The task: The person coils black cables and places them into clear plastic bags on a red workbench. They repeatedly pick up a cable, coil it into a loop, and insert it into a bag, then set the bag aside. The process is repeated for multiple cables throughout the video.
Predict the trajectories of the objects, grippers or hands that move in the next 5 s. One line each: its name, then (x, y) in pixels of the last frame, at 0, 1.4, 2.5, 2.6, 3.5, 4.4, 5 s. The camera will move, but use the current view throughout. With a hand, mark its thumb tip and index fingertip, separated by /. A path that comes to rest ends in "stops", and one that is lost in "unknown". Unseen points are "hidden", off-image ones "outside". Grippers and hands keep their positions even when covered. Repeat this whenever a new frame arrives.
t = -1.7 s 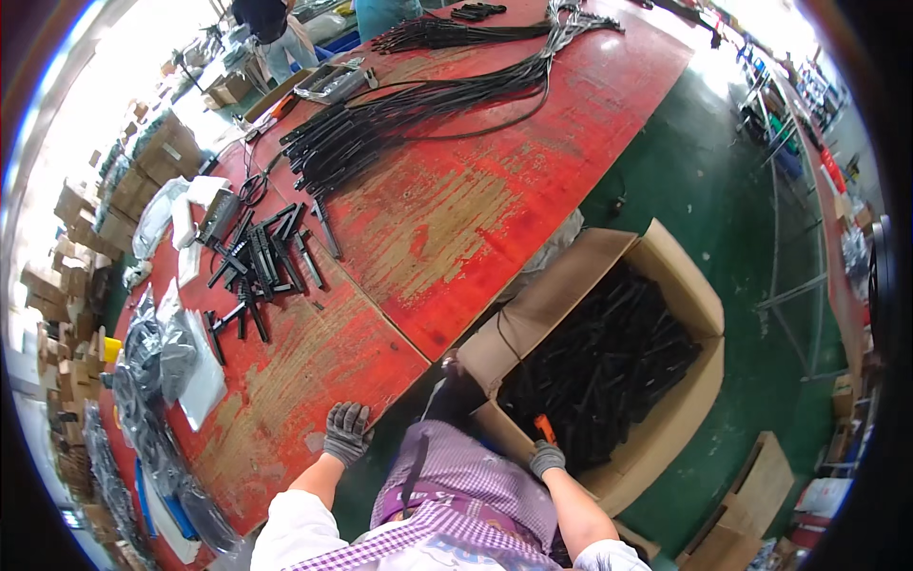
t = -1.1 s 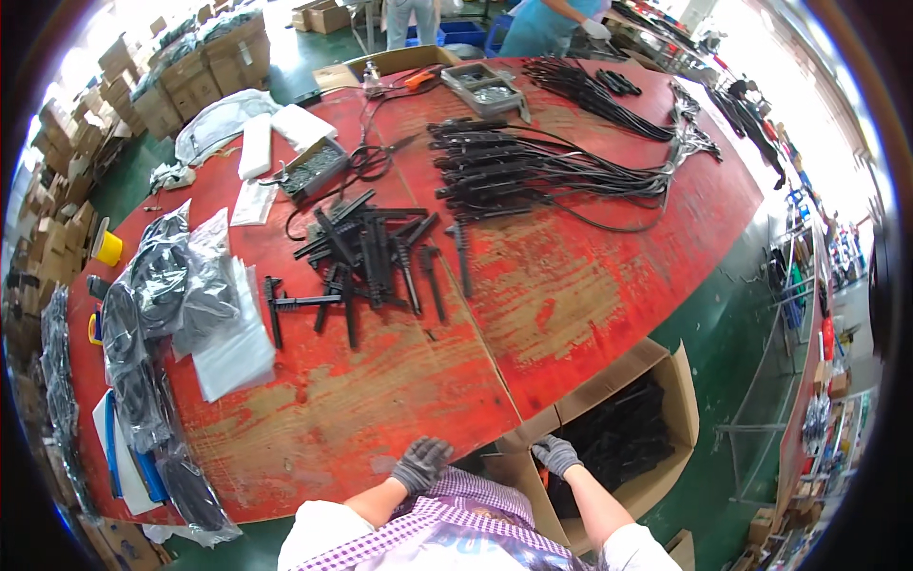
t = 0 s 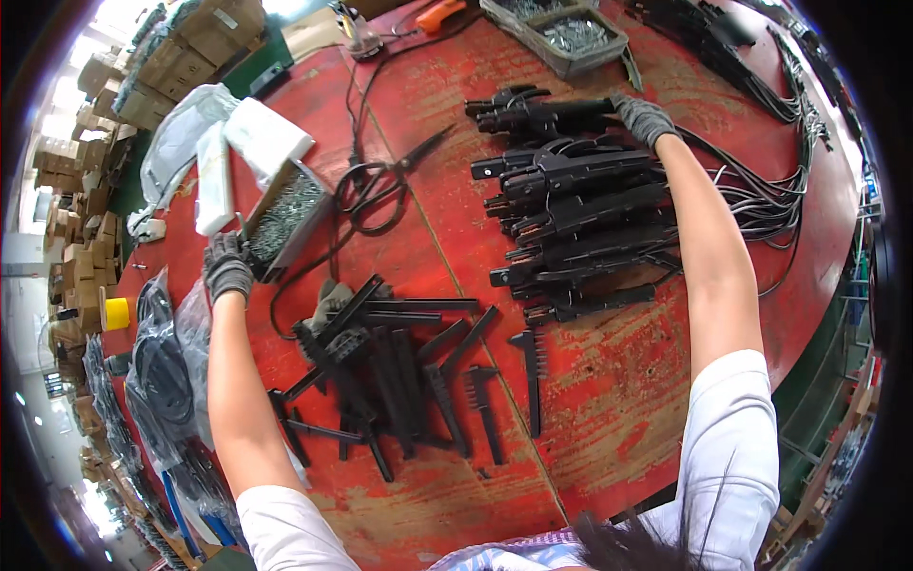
bundle of black cables with clamp handles: (656, 207) (645, 420) (655, 315) stops
left hand: (239, 248)/(230, 226) outside (684, 360)/(691, 306) (685, 360)/(692, 307) (690, 359)/(694, 313) stops
right hand: (621, 105)/(619, 94) outside (802, 201)/(792, 205) (801, 197)/(791, 202) (795, 187)/(794, 199) (785, 186)/(785, 202) (785, 183)/(787, 196)

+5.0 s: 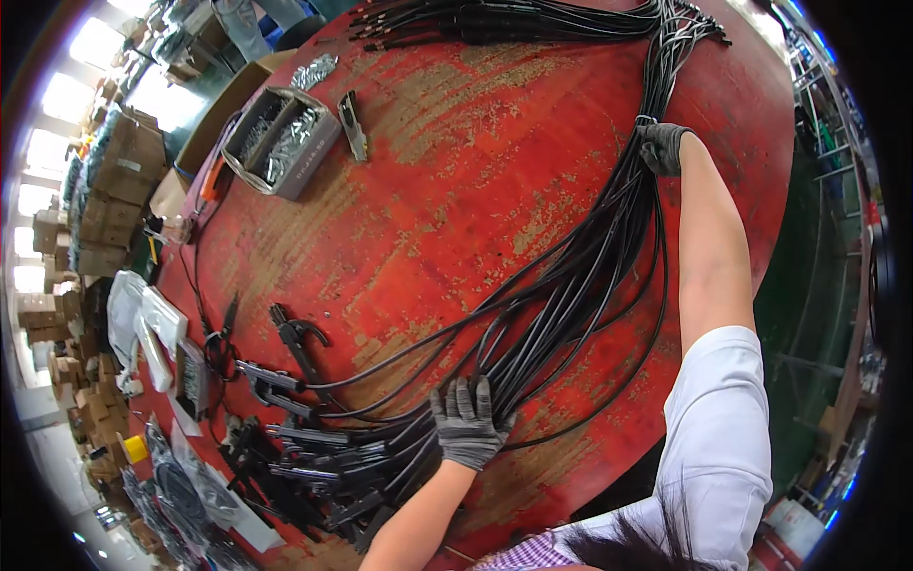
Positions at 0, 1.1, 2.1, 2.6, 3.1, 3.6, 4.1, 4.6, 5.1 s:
white wire tie: (646, 118) (649, 123) (629, 158) (432, 506) (344, 542) hidden hidden hidden hidden
left hand: (513, 412)/(483, 378) (513, 412)/(483, 378) (526, 403)/(496, 364) (443, 510)/(445, 494) (343, 537)/(344, 542) (245, 513)/(234, 500) (372, 570)/(351, 564) (371, 570)/(351, 563) (370, 564)/(349, 556)
right hand: (639, 123)/(647, 139) (641, 120)/(647, 137) (645, 190)/(638, 189) (442, 515)/(436, 508) outside/(421, 561) outside (196, 459)/(212, 429) outside outside/(453, 566)

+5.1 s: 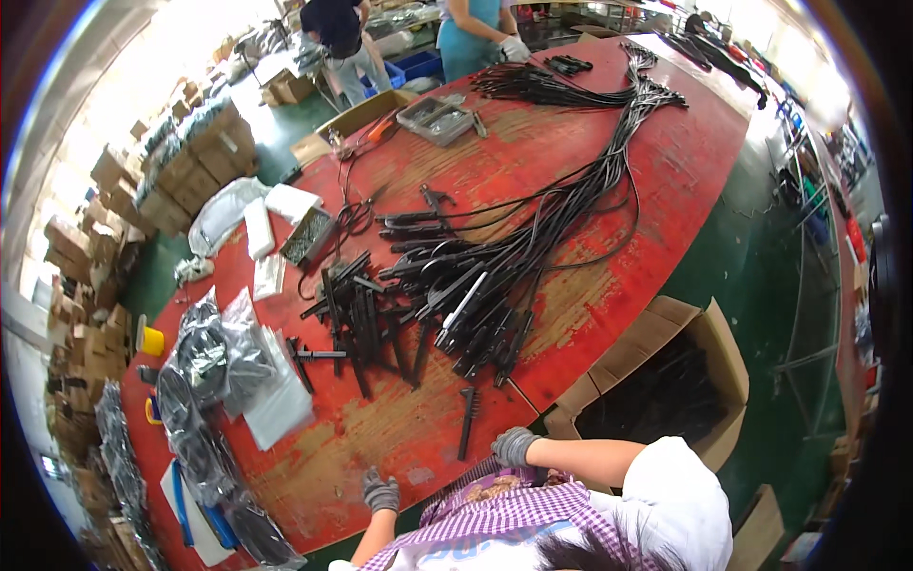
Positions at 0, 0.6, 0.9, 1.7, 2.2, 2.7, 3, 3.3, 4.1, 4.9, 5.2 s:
left hand: (394, 480)/(371, 468) (429, 510)/(416, 509) (441, 521)/(414, 516) (421, 505)/(417, 496) (423, 496)/(428, 484) (422, 492)/(426, 481) (426, 488)/(426, 476) (431, 480)/(434, 470) (344, 518)/(340, 516) (338, 494)/(335, 491) (364, 439)/(344, 422)
right hand: (499, 458)/(501, 452) (510, 477)/(511, 466) (509, 480)/(509, 463) (498, 495)/(503, 486) unknown

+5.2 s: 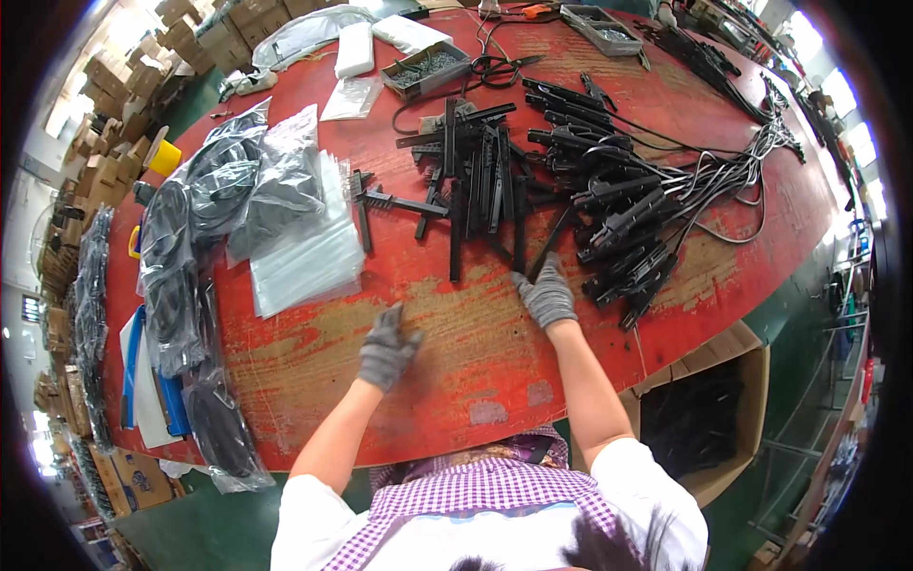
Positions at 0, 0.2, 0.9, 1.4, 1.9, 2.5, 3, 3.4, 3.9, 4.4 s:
bundle of black cables with clamp handles: (656, 186) (656, 186) (656, 186) (656, 186) (650, 164) stops
black cable with clamp handle: hidden hidden hidden hidden (659, 259) (673, 270) (524, 341) (498, 344) (247, 258) (361, 374)
black hammer-head wire brush: (498, 186) (498, 167) hidden hidden hidden hidden hidden hidden hidden hidden
pile of black wire brushes: (478, 174) (479, 169) (464, 150) stops
left hand: (417, 336)/(397, 304) (465, 266)/(440, 234) (459, 391)/(460, 385) (462, 394)/(463, 388) (466, 392)/(466, 388) (465, 392)/(466, 387) (514, 305)/(511, 292) (515, 345)/(498, 360) (170, 314)/(174, 317) (315, 288)/(335, 333)
right hand: (520, 275)/(556, 251) (497, 235)/(530, 215) (460, 306)/(467, 261) (659, 261)/(673, 265) (610, 197)/(637, 205) (661, 262)/(660, 267) (466, 374)/(473, 372) (480, 398)/(486, 377) (581, 293)/(596, 286) (432, 275)/(457, 246)

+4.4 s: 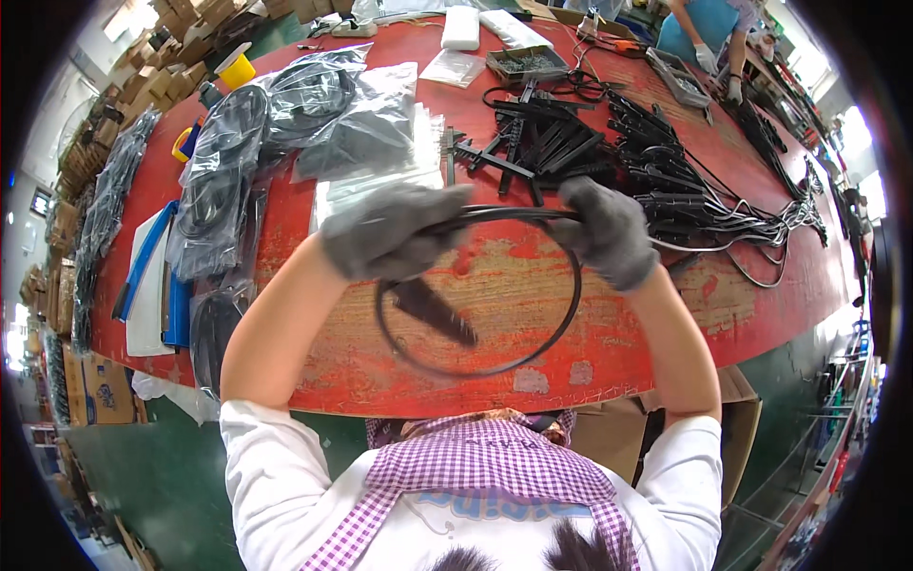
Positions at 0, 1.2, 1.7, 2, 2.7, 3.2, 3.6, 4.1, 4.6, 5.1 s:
black cable with clamp handle: (478, 285) (494, 301) (474, 322) (474, 324) (458, 339) (458, 340) (457, 348) (448, 340) stops
clear plastic bag: hidden hidden hidden hidden hidden hidden hidden (372, 200) (383, 214) (378, 232)
black hammer-head wire brush: (495, 161) (495, 161) (495, 161) (495, 161) (490, 162) (468, 331) (470, 352) stops
left hand: (455, 190)/(456, 241) (514, 371)/(500, 357) (428, 296)/(399, 262) (482, 320)/(466, 277) (449, 337)/(426, 298) (445, 343)/(424, 302) (438, 346)/(419, 312) (371, 312)/(365, 303) (390, 240)/(398, 244) (364, 235)/(352, 223)
right hand: (548, 221)/(572, 204) (557, 252)/(534, 264) (517, 303)/(512, 280) (509, 295)/(503, 275) (501, 173)/(509, 171) (463, 366)/(484, 329) (470, 282)/(470, 281) (397, 202)/(404, 197) (415, 194)/(428, 195) (408, 208)/(417, 200)

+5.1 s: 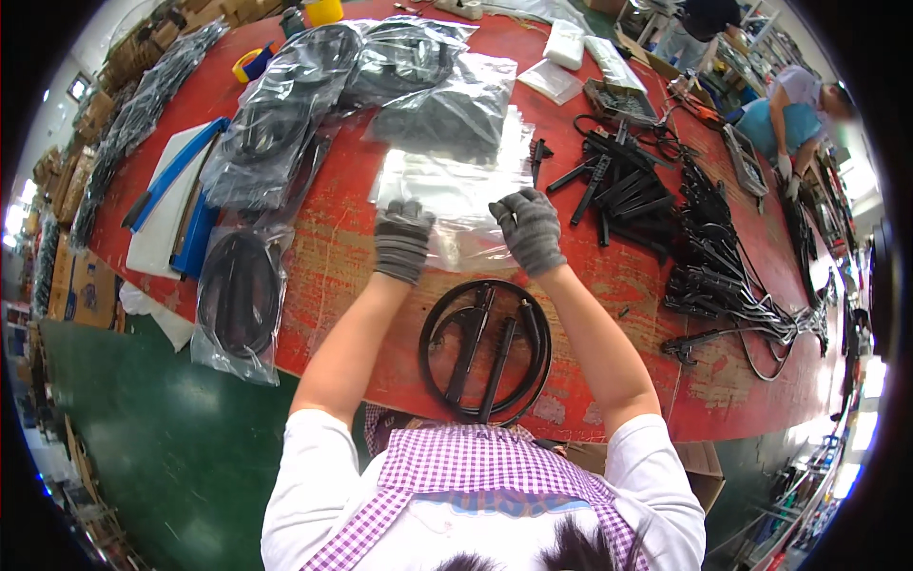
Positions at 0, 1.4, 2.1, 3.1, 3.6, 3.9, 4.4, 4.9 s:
black cable with clamp handle: (484, 351) (456, 363) (420, 77) (434, 56) stops
black cable with clamp handle: (696, 340) (696, 340) (696, 340) (696, 340) (682, 347) (682, 352) (594, 362) (530, 149)
clear plastic bag: (459, 226) (452, 336) (413, 72) (443, 54) stops
black hammer-head wire brush: (496, 367) (478, 372) hidden hidden hidden hidden hidden hidden
left hand: (430, 221)/(422, 204) (411, 426)/(420, 409) (355, 36)/(360, 21) (572, 335)/(576, 339) (700, 491)/(729, 493) (656, 506)/(683, 505) (605, 362)/(599, 358) (396, 120)/(399, 143)
right hand: (491, 210)/(501, 205) (533, 414)/(516, 401) (566, 66)/(562, 62) (711, 364)/(713, 353) (684, 356)/(689, 335) (681, 359)/(686, 342) (497, 417)/(491, 400) (690, 322)/(692, 319)

